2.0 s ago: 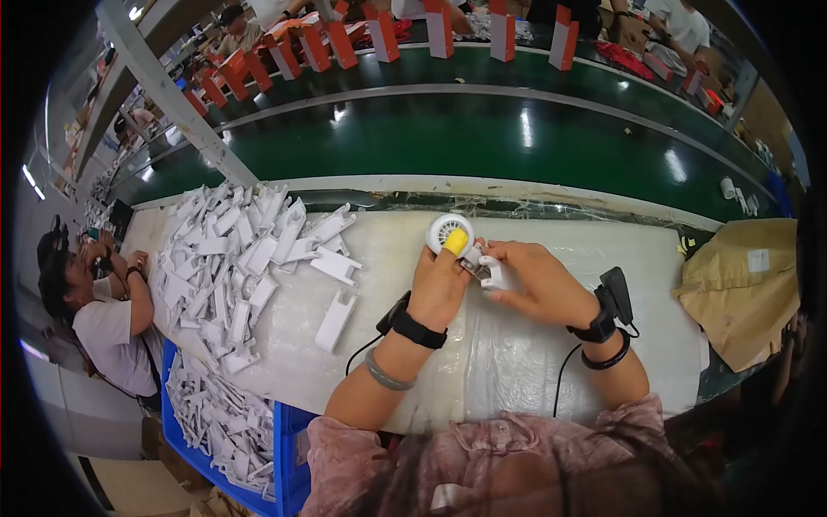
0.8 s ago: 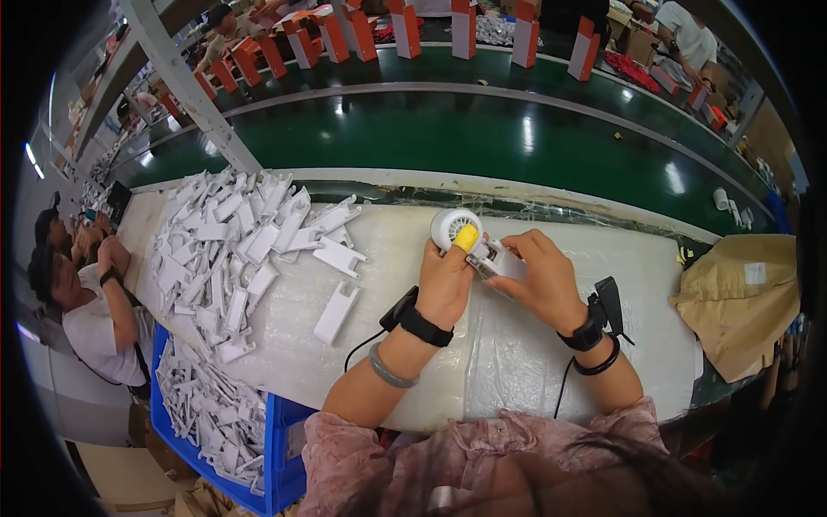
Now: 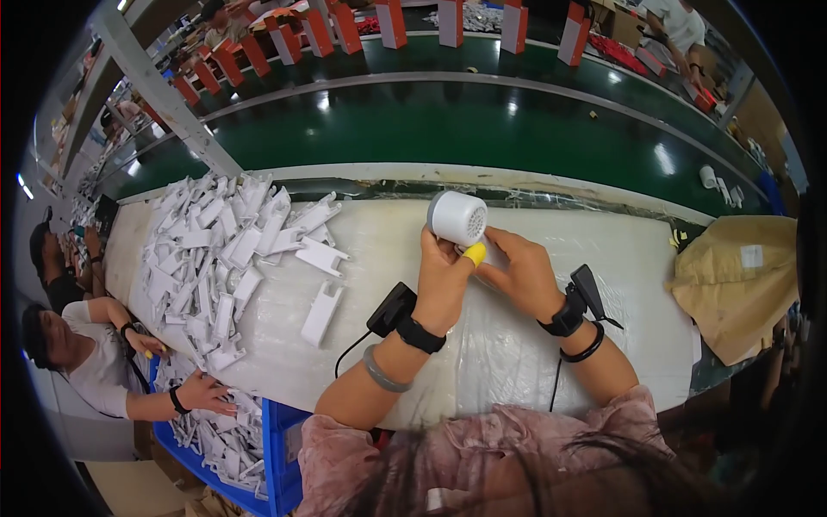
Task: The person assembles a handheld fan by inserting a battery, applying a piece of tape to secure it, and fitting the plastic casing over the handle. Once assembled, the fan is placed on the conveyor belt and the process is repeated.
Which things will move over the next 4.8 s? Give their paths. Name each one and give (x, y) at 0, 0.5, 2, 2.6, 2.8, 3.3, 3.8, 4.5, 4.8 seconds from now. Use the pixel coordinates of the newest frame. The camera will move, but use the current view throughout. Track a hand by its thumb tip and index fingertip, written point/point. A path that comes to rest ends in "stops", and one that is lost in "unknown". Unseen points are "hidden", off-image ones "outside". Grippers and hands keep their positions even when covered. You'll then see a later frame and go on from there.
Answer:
white handheld fan: (468, 235) (454, 223) (450, 229) (470, 207) stops
white plastic handle cover: (492, 256) (488, 242) (498, 242) (500, 238) (502, 236) (494, 251) (498, 254) (491, 239) (492, 237)
left hand: (475, 248)/(452, 216) (458, 234)/(444, 205) (449, 240)/(452, 191) (453, 221)/(475, 202) (446, 221)/(475, 205) (477, 226)/(483, 201) (480, 234)/(483, 204) (455, 218)/(478, 207) (452, 220)/(477, 204)
right hand: (479, 268)/(488, 228) (485, 252)/(481, 240) (487, 283)/(492, 252) (503, 246)/(481, 245) (506, 243)/(484, 249) (494, 255)/(479, 256) (493, 263)/(480, 253) (493, 259)/(489, 228) (493, 257)/(490, 226)

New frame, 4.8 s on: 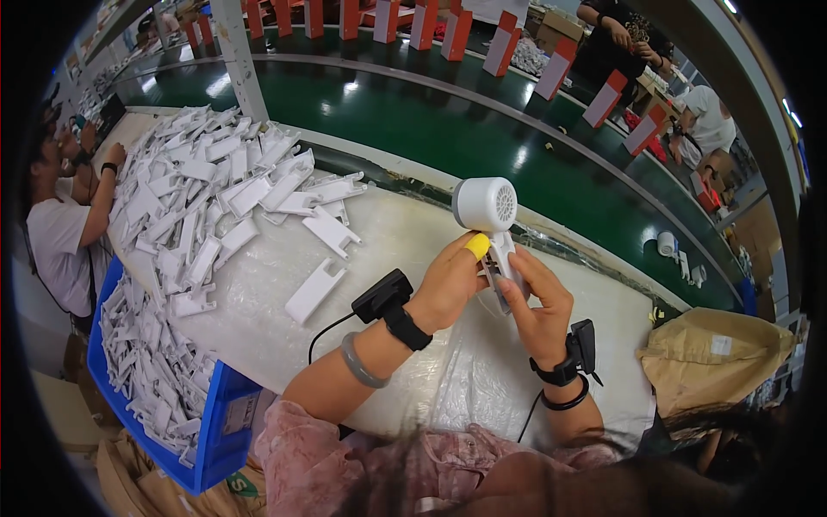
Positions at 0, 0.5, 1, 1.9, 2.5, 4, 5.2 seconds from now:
white handheld fan: (496, 235) (498, 234) (493, 235) (487, 237) (504, 262) (527, 292) (496, 303)
white plastic handle cover: (512, 265) (509, 262) (507, 261) (509, 256) (540, 308) stops
left hand: (480, 238)/(503, 232) (481, 245)/(501, 228) (474, 243)/(495, 228) (477, 237)/(498, 226) (488, 246)/(518, 250) (509, 311)/(523, 310) (518, 283)/(513, 281)
right hand: (505, 284)/(513, 255) (504, 286)/(510, 260) (504, 283)/(507, 260) (507, 285)/(510, 262) (542, 261)/(537, 232) (547, 272)/(542, 246) (524, 267)/(509, 252)

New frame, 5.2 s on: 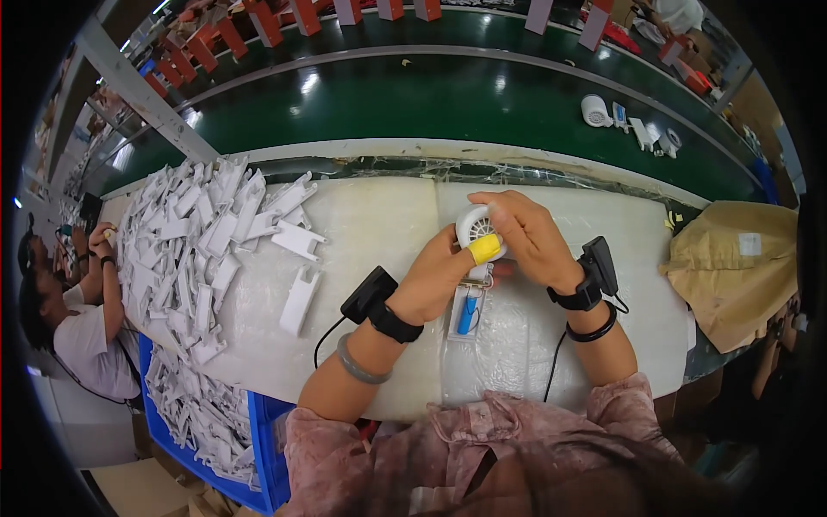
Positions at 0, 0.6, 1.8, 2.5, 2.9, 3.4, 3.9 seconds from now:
white handheld fan: (476, 262) (428, 220) (399, 212) (421, 215) (424, 214) (442, 214) (422, 203)
white plastic handle cover: (533, 251) (533, 251) (495, 251) (459, 247) (453, 249) (463, 262) (451, 240)
left hand: (491, 235)/(492, 231) (418, 196)/(427, 181) (394, 185)/(392, 172) (424, 198)/(413, 180) (429, 200)/(419, 186) (443, 225)/(425, 179) (430, 215)/(408, 170)
right hand: (493, 215)/(475, 203) (482, 234)/(455, 227) (492, 256)/(497, 231) (448, 253)/(463, 216) (444, 255)/(458, 221) (451, 254)/(469, 216) (453, 250)/(450, 242)

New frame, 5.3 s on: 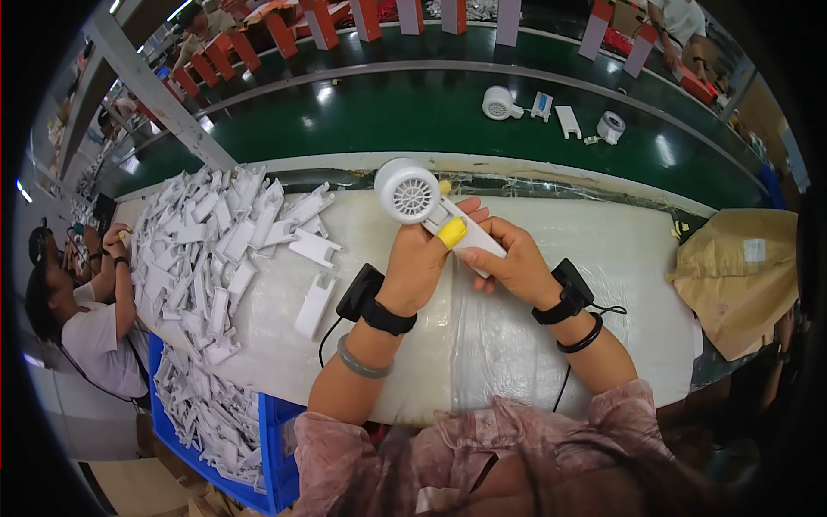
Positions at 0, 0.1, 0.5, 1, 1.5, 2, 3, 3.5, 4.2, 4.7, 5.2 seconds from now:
white handheld fan: (433, 211) (439, 211) (476, 201) (474, 146) (383, 81) (335, 94) stops
white plastic handle cover: (474, 240) (476, 242) (483, 234) (426, 196) (359, 102) (307, 121) stops
white round fan head: (498, 103) (498, 103) (498, 103) (498, 103) (498, 103) (498, 103) (495, 261) (486, 276) stops
fan handle shell with blue battery: (541, 106) (541, 106) (541, 106) (541, 106) (541, 106) (541, 106) (487, 192) (477, 210) (460, 243) (445, 231) (460, 229)
left hand: (461, 220)/(452, 191) (463, 224)/(454, 194) (455, 236)/(458, 196) (412, 175)/(409, 163) (359, 116)/(352, 107) (395, 102)/(386, 81) (487, 273)/(488, 231) (470, 266)/(488, 222) (460, 274)/(459, 248) (451, 233)/(458, 220) (467, 258)/(472, 231)
right hand: (467, 252)/(464, 237) (463, 265)/(457, 244) (455, 270)/(458, 234) (465, 236)/(454, 253) (465, 257)/(458, 268) (467, 263)/(459, 267) (513, 201)/(494, 203) (489, 265)/(475, 260) (498, 264)/(506, 260) (494, 239)/(496, 229) (487, 253)/(487, 244)

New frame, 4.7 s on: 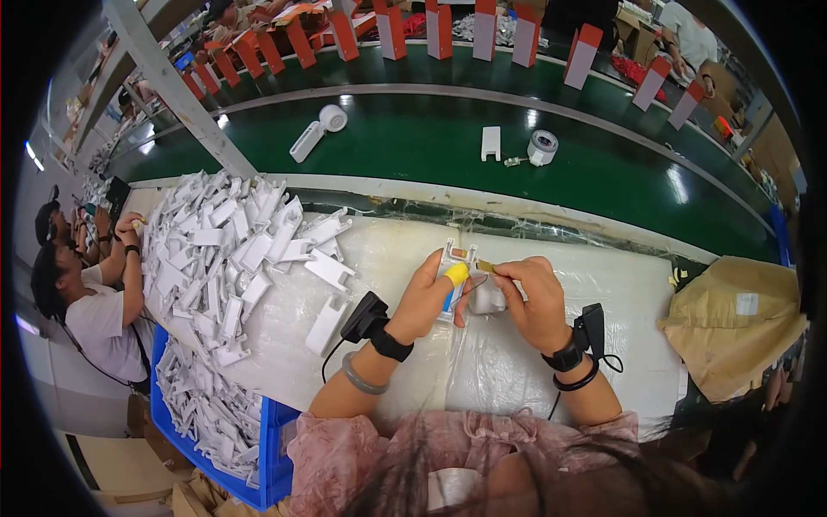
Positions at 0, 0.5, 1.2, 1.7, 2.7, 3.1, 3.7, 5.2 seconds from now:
fan handle shell with blue battery: (454, 275) (470, 282) (471, 287) (470, 289) (476, 288) (473, 284) (449, 283) (475, 263)
left hand: (459, 271)/(467, 257) (471, 296)/(478, 270) (471, 303)/(477, 276) (476, 302)/(478, 282) (483, 292)/(481, 279) (475, 286)/(476, 285) (471, 288)/(473, 283) (491, 269)/(497, 251)
right hand: (498, 282)/(501, 274) (490, 294)/(491, 287) (492, 295)/(492, 287) (489, 296)/(491, 289) (492, 296)/(493, 289) (491, 293)/(490, 289) (498, 277)/(503, 268) (494, 282)/(504, 253)

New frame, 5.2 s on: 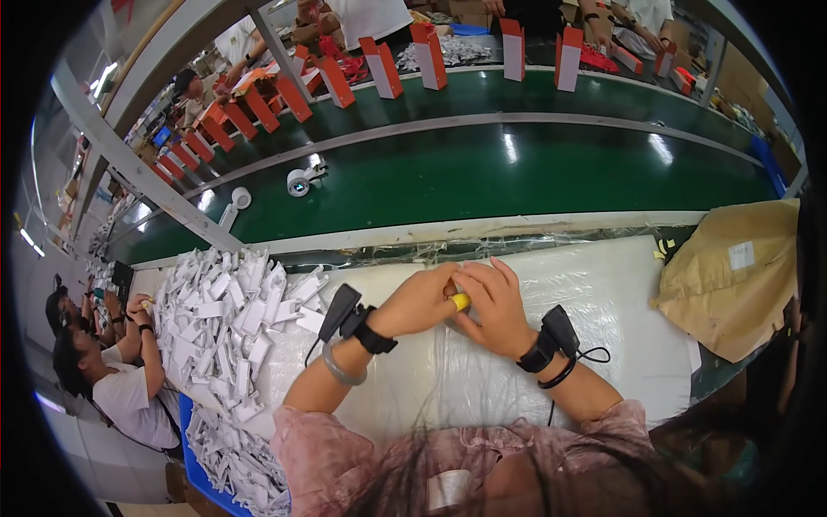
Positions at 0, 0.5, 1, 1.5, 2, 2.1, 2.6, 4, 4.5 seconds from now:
fan handle shell with blue battery: (452, 290) (443, 326) (434, 326) (429, 320) (425, 317) (428, 319) (433, 319) (438, 325) (438, 325)
left hand: (457, 296)/(461, 277) (442, 324)/(438, 286) (447, 327)/(448, 305) (437, 324)/(445, 310) (434, 316)/(437, 302) (437, 322)/(438, 302) (442, 335)/(442, 310) (445, 345)/(443, 308) (450, 339)/(445, 309)
right hand: (461, 308)/(460, 280) (459, 312)/(459, 301) (467, 318)/(461, 316) (473, 322)/(470, 315) (463, 311)/(462, 302) (458, 319)/(456, 312) (458, 326)/(455, 320) stops

